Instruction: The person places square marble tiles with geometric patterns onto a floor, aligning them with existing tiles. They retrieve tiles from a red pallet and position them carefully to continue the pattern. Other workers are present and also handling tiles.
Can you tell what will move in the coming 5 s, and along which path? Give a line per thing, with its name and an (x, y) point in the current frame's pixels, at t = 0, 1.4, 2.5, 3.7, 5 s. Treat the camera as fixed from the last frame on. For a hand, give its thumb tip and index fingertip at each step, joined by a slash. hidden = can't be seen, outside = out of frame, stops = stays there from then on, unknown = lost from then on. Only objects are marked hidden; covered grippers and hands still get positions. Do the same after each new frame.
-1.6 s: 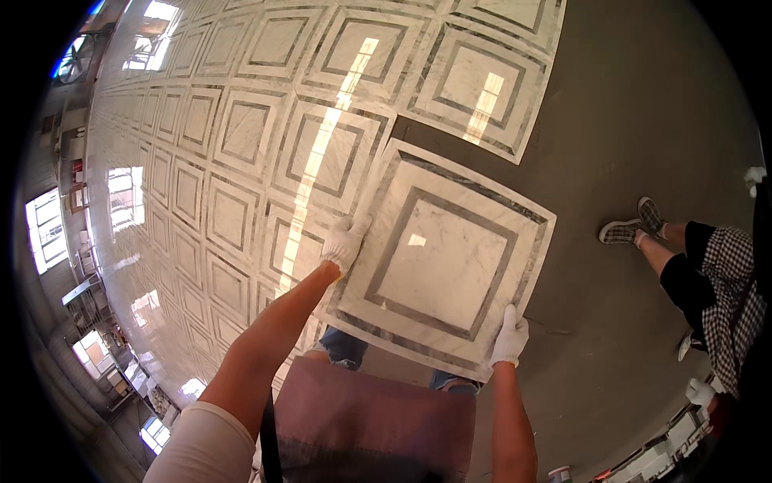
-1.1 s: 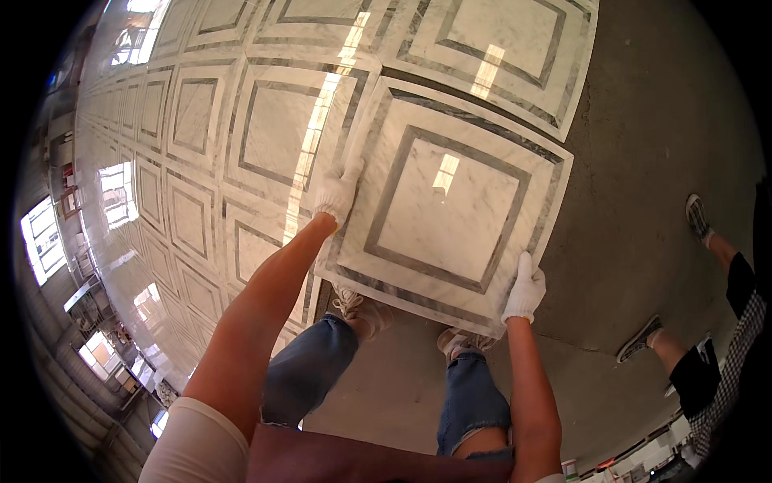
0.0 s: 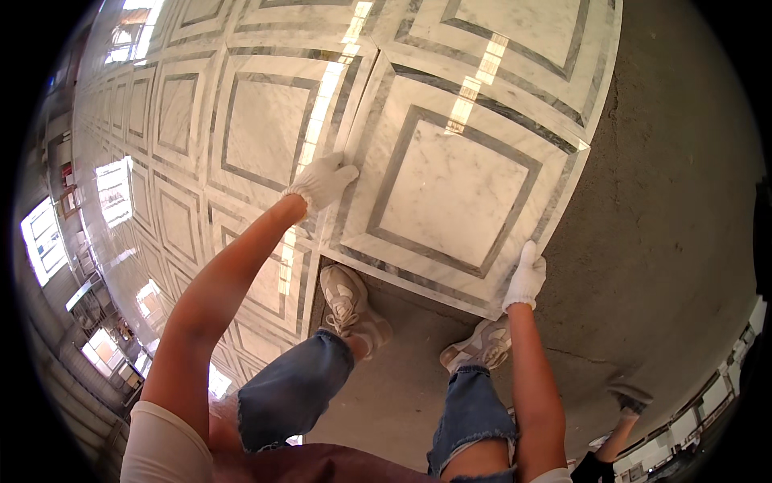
left hand: (354, 171)/(348, 175) (373, 231)/(374, 238) (433, 119)/(429, 81) (410, 118)/(421, 73) outside/(254, 476)
right hand: (531, 242)/(523, 254) (563, 210)/(575, 212) (550, 195)/(565, 194) (542, 164)/(560, 133) unknown

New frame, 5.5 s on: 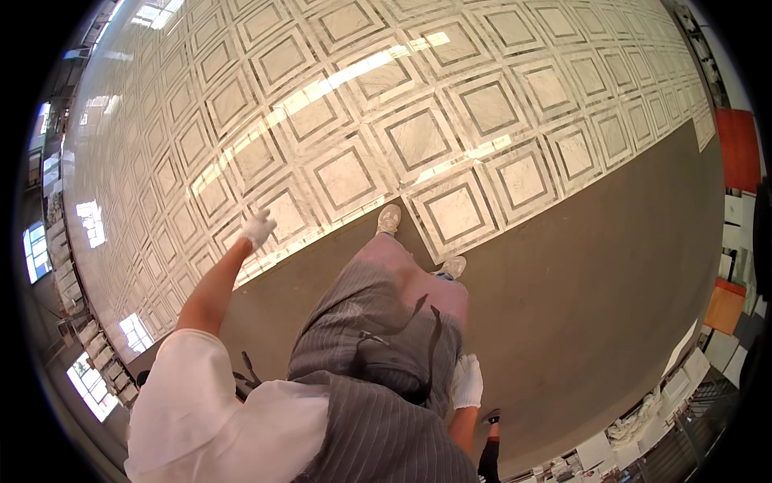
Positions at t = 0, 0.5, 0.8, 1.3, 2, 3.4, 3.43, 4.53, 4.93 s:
left hand: (273, 224)/(267, 212) (421, 265)/(409, 243) (379, 355)/(363, 345) (428, 376)/(415, 364) (399, 401)/(389, 393) (434, 377)/(418, 368) (432, 379)/(416, 372) (432, 385)/(417, 377) (453, 418)/(443, 415)
right hand: (475, 358)/(466, 353) (508, 350)/(504, 347) (569, 345)/(562, 343) (552, 343)/(547, 342) (547, 353)/(544, 350) (590, 331)/(586, 331) (591, 327)/(587, 327) (591, 304)/(585, 301) (596, 270)/(589, 265)

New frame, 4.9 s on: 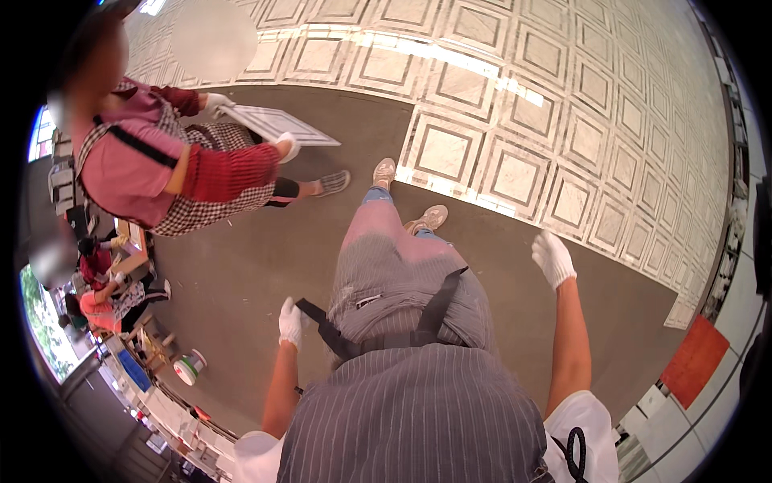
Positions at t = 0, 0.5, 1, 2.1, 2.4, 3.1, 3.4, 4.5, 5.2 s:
left hand: (297, 301)/(291, 293) (295, 277)/(291, 266) (279, 284)/(280, 273) (330, 408)/(329, 400) (277, 408)/(281, 403) (192, 343)/(198, 337) (194, 355)/(201, 355) (42, 270)/(43, 270) (73, 240)/(75, 238)
right hand: (549, 237)/(541, 236) (508, 286)/(503, 283) (442, 318)/(444, 312) (295, 278)/(301, 273) (258, 298)/(264, 300) (228, 252)/(234, 245) (131, 245)/(135, 243) (112, 223)/(115, 224) (111, 203)/(114, 205)

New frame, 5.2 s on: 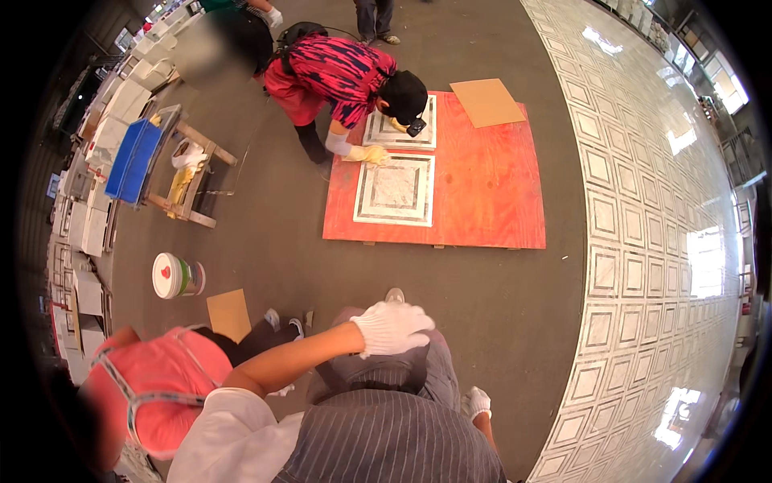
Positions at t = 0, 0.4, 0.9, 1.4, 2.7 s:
left hand: (424, 339)/(422, 330) (409, 265)/(407, 256) (383, 229)/(372, 223) (364, 222)/(354, 221) (348, 214)/(346, 221)
right hand: (474, 384)/(468, 386) (478, 298)/(474, 300) (449, 230)/(451, 237) (432, 228)/(440, 229) (425, 218)/(435, 222)

